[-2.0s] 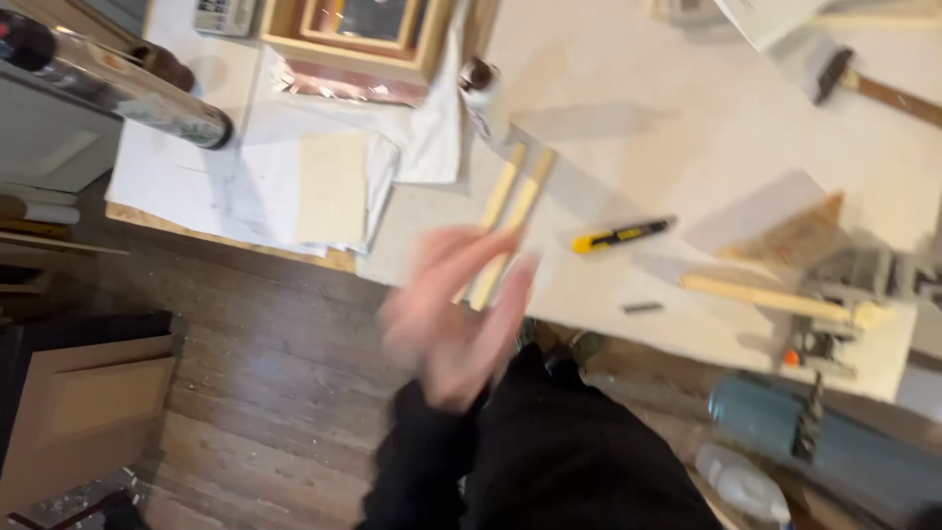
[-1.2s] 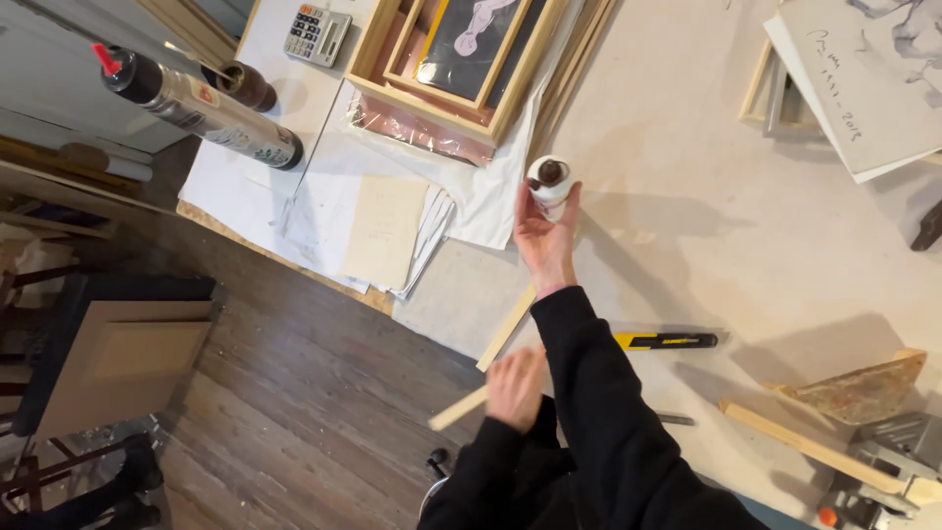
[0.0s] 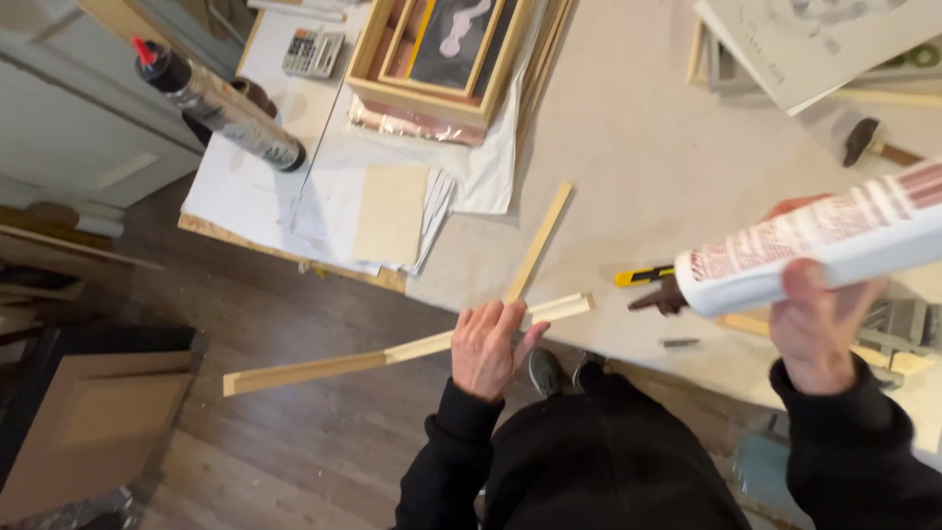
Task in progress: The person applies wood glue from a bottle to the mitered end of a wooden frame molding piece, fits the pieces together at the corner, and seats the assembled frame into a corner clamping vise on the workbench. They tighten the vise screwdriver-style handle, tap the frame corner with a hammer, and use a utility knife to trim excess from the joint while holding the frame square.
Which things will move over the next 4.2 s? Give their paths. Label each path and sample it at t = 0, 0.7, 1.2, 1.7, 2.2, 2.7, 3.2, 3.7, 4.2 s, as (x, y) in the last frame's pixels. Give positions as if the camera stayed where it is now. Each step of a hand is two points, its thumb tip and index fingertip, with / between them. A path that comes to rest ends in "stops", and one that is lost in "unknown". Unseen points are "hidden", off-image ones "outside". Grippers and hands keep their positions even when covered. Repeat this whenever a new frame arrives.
white glue bottle with brown nozzle: (807, 243) (767, 155) (761, 156) (768, 147) (803, 145) (524, 246) (435, 258) (451, 264) (440, 271)
L-shaped wooden frame half: (419, 347) (423, 332) (421, 334) (421, 335) (424, 334) (537, 319) (497, 321) stops
left hand: (546, 322)/(520, 311) (563, 325)/(536, 306) (565, 327)/(536, 309) (566, 328)/(536, 311) (569, 327)/(539, 309) (672, 316)/(659, 298) (690, 317)/(686, 269) stops
right hand: (771, 263)/(788, 228) (797, 230)/(815, 186) (791, 232)/(816, 187) (785, 233)/(809, 187) (793, 234)/(817, 191) (709, 251)/(710, 201) (659, 268)/(681, 204) (654, 267)/(694, 199) (653, 267)/(685, 202)

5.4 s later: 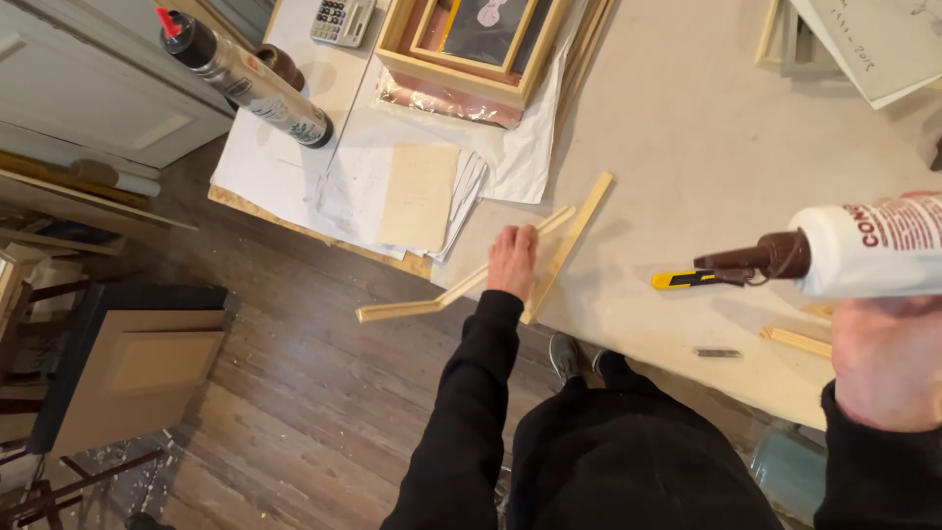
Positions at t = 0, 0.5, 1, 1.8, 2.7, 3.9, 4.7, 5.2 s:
white glue bottle with brown nozzle: (868, 250) (868, 281) (876, 282) (783, 291) (821, 256) (662, 305) (667, 308) (672, 308)
L-shaped wooden frame half: (562, 255) (562, 255) (580, 216) (401, 431) (429, 411) (532, 379) (522, 381) (524, 377)
left hand: (538, 246)/(539, 235) (528, 238)/(527, 222) (572, 255)/(565, 231) (469, 392)/(462, 365) (550, 381)/(525, 342) (671, 359)/(655, 348) (693, 352)/(687, 313) (697, 354)/(685, 313)
right hand: outside/(931, 231) (910, 272)/(891, 247) (904, 283)/(928, 261) (864, 297)/(817, 270) (830, 277)/(826, 242) (725, 316)/(695, 269) (696, 328)/(684, 273) (698, 328)/(692, 268)

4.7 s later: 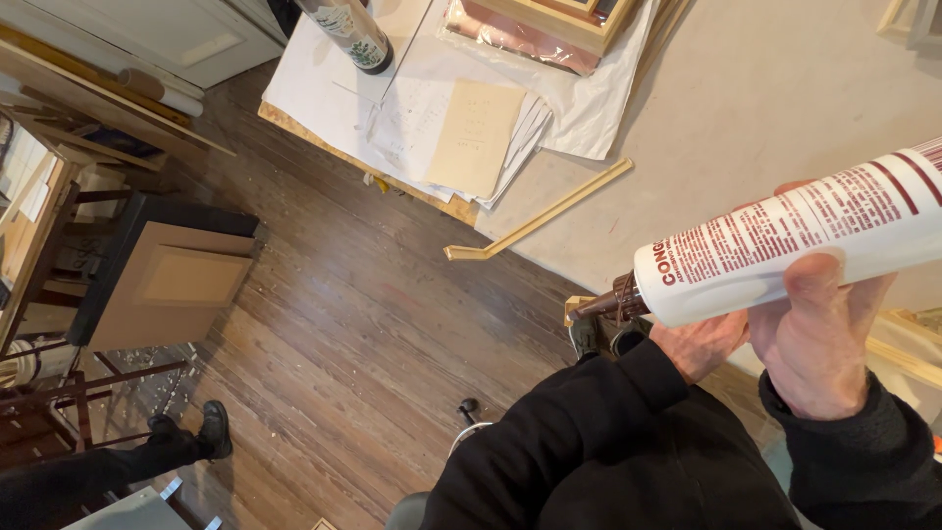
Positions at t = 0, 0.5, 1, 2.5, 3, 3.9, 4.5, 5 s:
white glue bottle with brown nozzle: (787, 238) (790, 242) outside outside stops
L-shaped wooden frame half: (577, 308) (578, 305) (560, 310) (484, 309) (479, 307) (477, 309) (481, 306) (486, 305)
left hand: (758, 316)/(764, 274) (760, 321)/(761, 274) (692, 315)/(688, 284) (609, 313)/(616, 267) (609, 319)/(617, 271) (612, 323)/(617, 274) (618, 322)/(625, 274) (622, 322)/(630, 274)
right hand: (820, 264)/(804, 211) (819, 266)/(813, 207) outside (787, 309)/(754, 273) (804, 336)/(772, 306) (787, 328)/(762, 291) (798, 329)/(775, 290) (822, 328)/(793, 299)

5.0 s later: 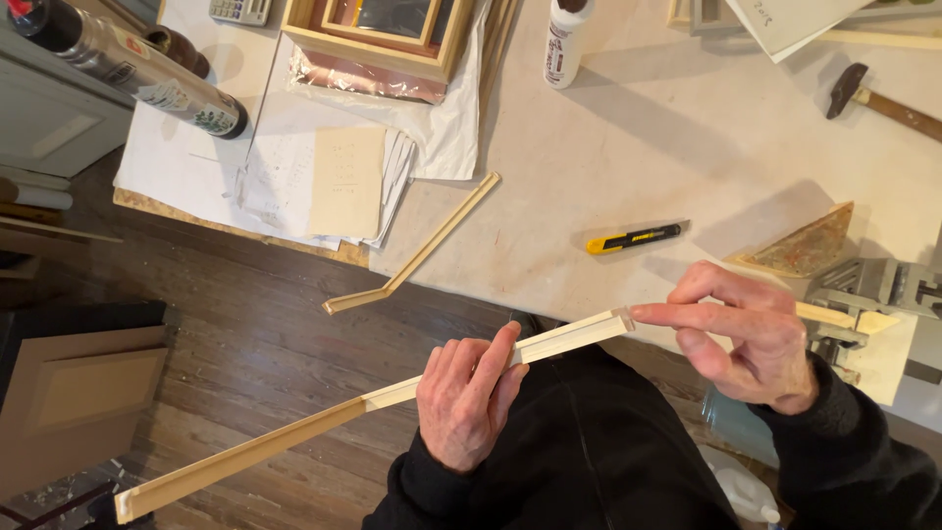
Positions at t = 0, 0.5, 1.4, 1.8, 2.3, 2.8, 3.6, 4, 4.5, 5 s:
L-shaped wooden frame half: (390, 396) (409, 370) (461, 298) (509, 260) (427, 304) (379, 341) stops
right hand: (673, 323)/(642, 307) (692, 339)/(653, 310) (611, 227)/(608, 171) (646, 247)/(671, 171) (594, 286)/(627, 202) (647, 314)/(626, 291) (657, 332)/(634, 311) (658, 333)/(635, 314) (657, 336)/(633, 314) (652, 341)/(634, 320)

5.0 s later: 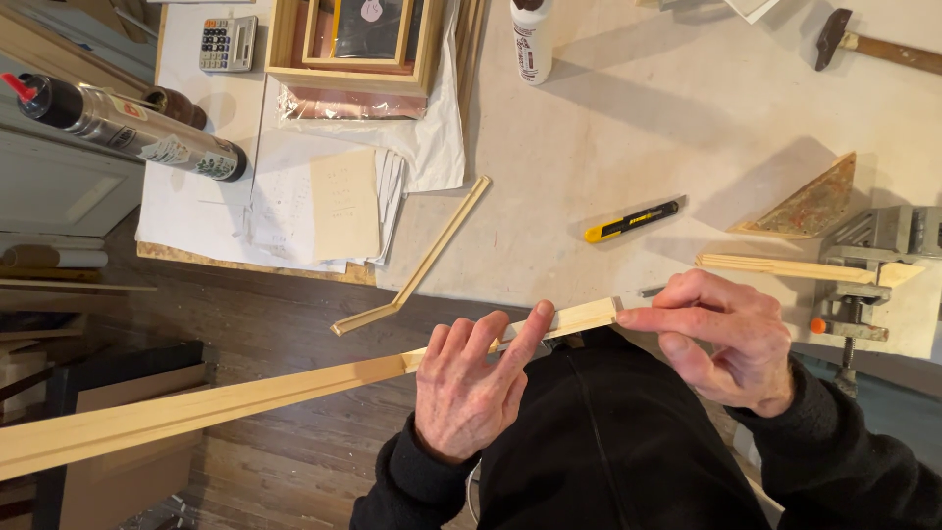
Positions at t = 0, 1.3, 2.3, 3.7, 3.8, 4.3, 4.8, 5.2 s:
L-shaped wooden frame half: (421, 269) (421, 269) (421, 269) (447, 290) (464, 296) (462, 306) (469, 333) (468, 342)
L-shaped wooden frame half: (383, 368) (390, 363) (637, 262) (849, 135) (859, 135) (923, 111) stops
left hand: (509, 364)/(544, 306) (510, 364)/(548, 309) (704, 372)/(768, 381) (511, 241)/(495, 211) (535, 251)/(522, 228) (612, 300)/(583, 303) (629, 319)/(595, 330) (638, 330)/(600, 340)
right hand: (656, 333)/(635, 314) (660, 320)/(633, 298) (685, 275)/(675, 217) (870, 163)/(894, 146) (838, 171)/(856, 152) (688, 290)/(658, 268) (711, 309)/(682, 289) (699, 309)/(670, 293)

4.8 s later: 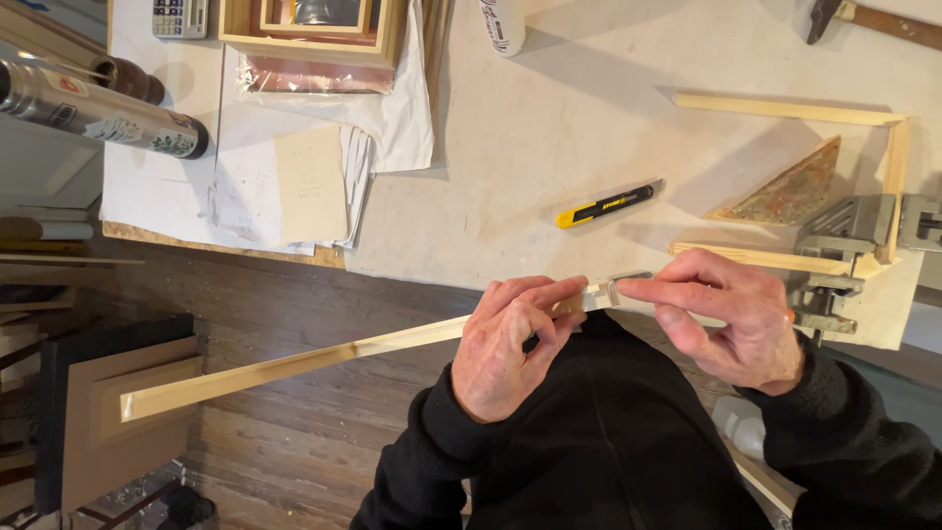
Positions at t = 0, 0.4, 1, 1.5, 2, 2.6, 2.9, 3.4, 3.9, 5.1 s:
L-shaped wooden frame half: (391, 342) (389, 349) (388, 351) (384, 348) (379, 345) (400, 307) (448, 310) (447, 283) (392, 340) hidden
left hand: (578, 316)/(539, 328) (585, 327)/(542, 339) (581, 328)/(536, 342) (574, 325)/(532, 340) (566, 323)/(526, 338) (328, 325)/(275, 299) (238, 310)/(220, 265) (611, 305)/(629, 252) (526, 339)/(562, 291) unknown
right hand: (661, 306)/(632, 286) (649, 306)/(619, 290) (662, 306)/(631, 290) (658, 325)/(626, 311) (660, 325)/(625, 309) (613, 223)/(610, 174) (612, 264)/(626, 182) (614, 264)/(643, 194) (676, 299)/(664, 254) (660, 323)/(638, 307)

